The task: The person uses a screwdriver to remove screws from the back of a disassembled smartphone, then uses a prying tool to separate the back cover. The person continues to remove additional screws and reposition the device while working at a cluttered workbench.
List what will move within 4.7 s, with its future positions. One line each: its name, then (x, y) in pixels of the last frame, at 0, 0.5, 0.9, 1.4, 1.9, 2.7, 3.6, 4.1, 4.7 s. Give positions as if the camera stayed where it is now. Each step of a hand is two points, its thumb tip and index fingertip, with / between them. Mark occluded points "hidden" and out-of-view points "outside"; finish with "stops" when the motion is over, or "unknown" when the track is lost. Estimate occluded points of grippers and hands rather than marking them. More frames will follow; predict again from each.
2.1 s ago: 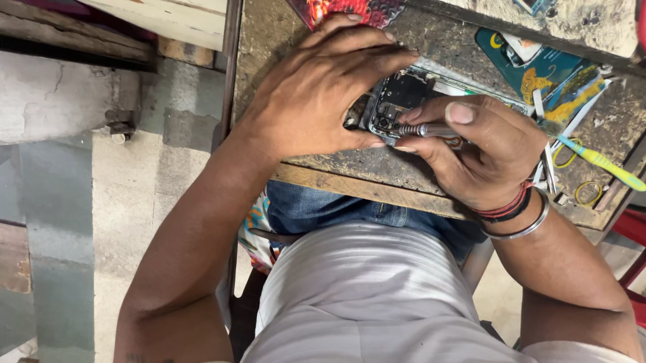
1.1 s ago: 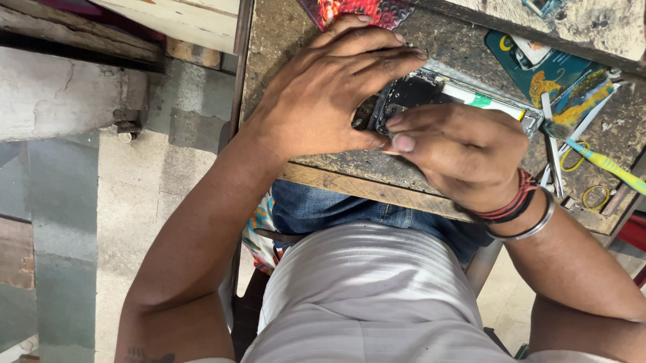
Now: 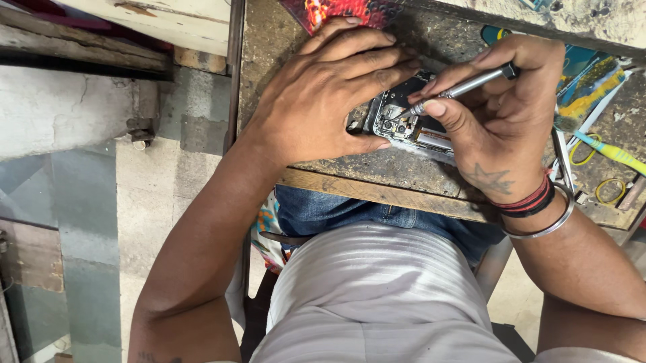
silver precision screwdriver: (456, 90) (446, 93) (443, 91) (441, 93) (419, 101) (440, 95) (437, 96) (424, 126) hidden
left hand: (380, 144)/(407, 66) (376, 148)/(400, 70) (379, 151)/(397, 70) (374, 146)/(402, 66) (373, 147)/(388, 67) (375, 147)/(397, 68) (373, 148)/(397, 69) (376, 149)/(407, 60) (371, 133)/(412, 58)
right hand: (427, 101)/(487, 71) (420, 102)/(475, 73) (418, 94)/(471, 70) (417, 93)/(473, 74) (395, 102)/(449, 86) (413, 97)/(469, 78) (414, 96)/(469, 73) (399, 137)/(438, 118) (360, 183)/(337, 169)

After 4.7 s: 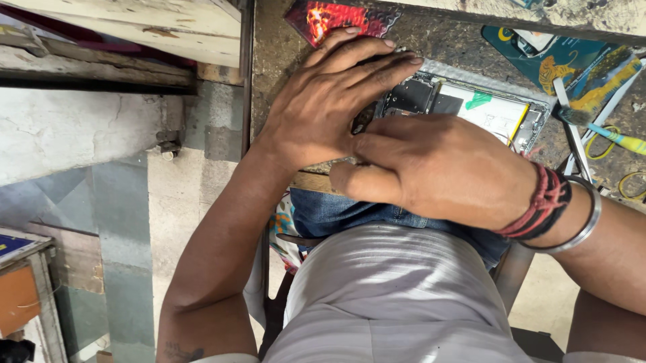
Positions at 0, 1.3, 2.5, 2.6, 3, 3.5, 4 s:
silver precision screwdriver: hidden (403, 131) (387, 153) (417, 134) (415, 109) (522, 71) (574, 112)
left hand: (379, 135)/(415, 60) (402, 123)/(417, 58) (389, 125)/(415, 58) (380, 132)/(410, 62) (384, 144)/(405, 66) (384, 147)/(408, 65) (379, 149)/(411, 72)
right hand: (366, 183)/(343, 171) (395, 146)/(353, 151) (382, 179)/(345, 173) (380, 168)/(362, 153) (393, 119)/(388, 87) (479, 101)/(547, 48) (559, 130)/(604, 103)

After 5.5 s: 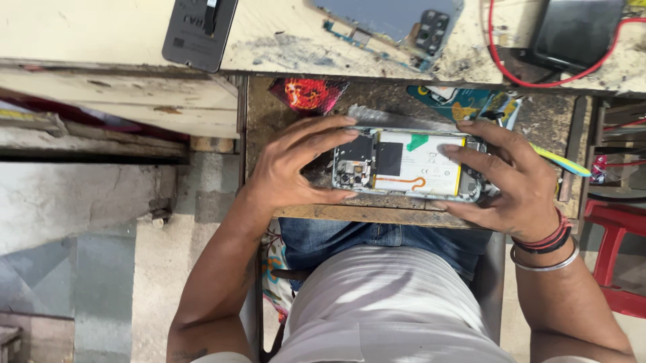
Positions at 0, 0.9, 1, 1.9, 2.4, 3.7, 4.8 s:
opened smartphone with exposed battery: (412, 164) (390, 106) (372, 105) (324, 111) (325, 111) (314, 98) (311, 100)
left hand: (350, 193)/(347, 135) (433, 127)/(384, 59) (407, 110)/(360, 51) (326, 92)/(315, 56) (327, 94)/(307, 58) (312, 88)/(287, 71) (298, 88)/(286, 74)
right hand: (436, 198)/(454, 150) (460, 109)/(455, 99) (434, 155)/(433, 141) (382, 184)/(385, 166) (388, 179)/(384, 164) (388, 114)/(403, 102) (391, 129)/(398, 112)

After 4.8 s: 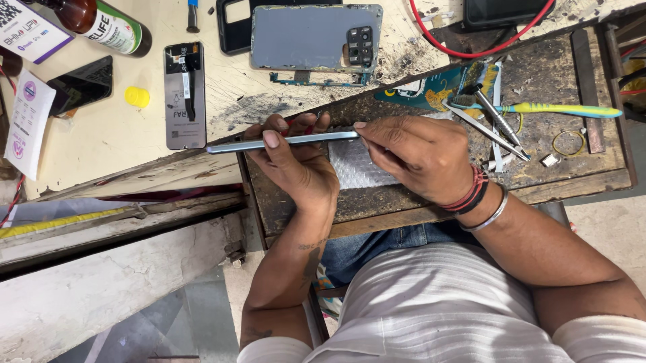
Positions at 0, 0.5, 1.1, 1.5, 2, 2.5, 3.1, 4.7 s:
left hand: (271, 135)/(264, 124) (283, 131)/(265, 120) (279, 131)/(266, 121) (283, 131)/(270, 120) (273, 133)/(263, 122) (273, 131)/(264, 122) (269, 131)/(263, 123) (276, 127)/(264, 109)
right hand: (363, 141)/(360, 126) (365, 153)/(366, 128) (369, 147)/(358, 125) (370, 156)/(352, 127) (368, 146)/(359, 129) (367, 143)/(364, 128) (359, 149)/(357, 127) outside

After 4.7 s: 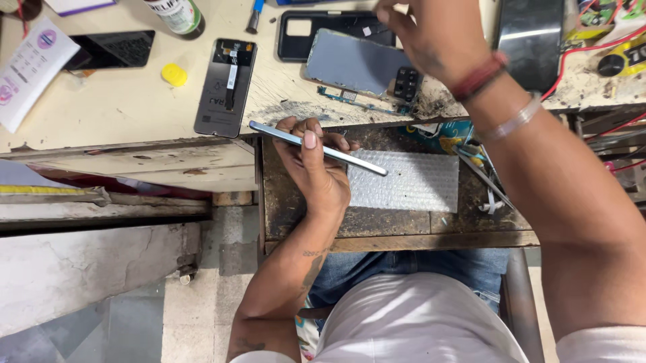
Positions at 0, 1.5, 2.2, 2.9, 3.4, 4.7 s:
opened smartphone with exposed battery: (318, 148) (426, 266) (423, 283) (421, 283) (421, 282) (407, 273)
left hand: (311, 135)/(295, 117) (429, 291)/(430, 237) (428, 312)/(423, 264) (427, 312)/(422, 264) (427, 311)/(421, 266) (413, 298)/(424, 255)
right hand: (374, 16)/(385, 11) (458, 262)/(470, 242) (455, 278)/(464, 258) (454, 279)/(462, 262) (454, 278)/(458, 260) (427, 269)/(438, 255)

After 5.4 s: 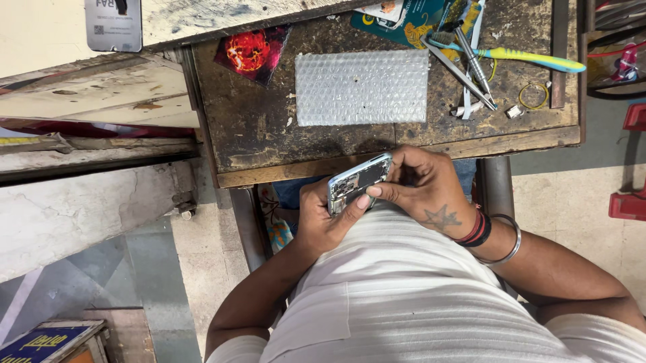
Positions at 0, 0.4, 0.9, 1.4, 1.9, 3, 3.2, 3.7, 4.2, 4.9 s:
opened smartphone with exposed battery: (360, 187) (335, 175) (319, 139) (320, 117) (311, 107) (304, 104) (296, 89) (271, 88) (262, 93) (277, 91)
silver precision screwdriver: (475, 64) (475, 64) (475, 64) (475, 64) (475, 64) (475, 64) (475, 64) (474, 63) (472, 62) (529, 71)
left hand: (366, 196)/(366, 185) (345, 178)/(344, 167) (328, 143)/(324, 128) (331, 121)/(330, 112) (321, 114)/(318, 104) (310, 109)/(312, 90) (290, 97)/(303, 57) (221, 110)/(264, 57) (214, 114)/(259, 52) (236, 106)/(275, 53)
right hand: (373, 189)/(385, 180) (360, 204)/(379, 183) (364, 168)/(379, 154) (370, 149)/(384, 137) (370, 136)/(381, 130) (359, 137)/(376, 122) (366, 124)/(380, 108) (430, 49)/(437, 41) (478, 48)/(485, 41) (489, 80)/(503, 69)

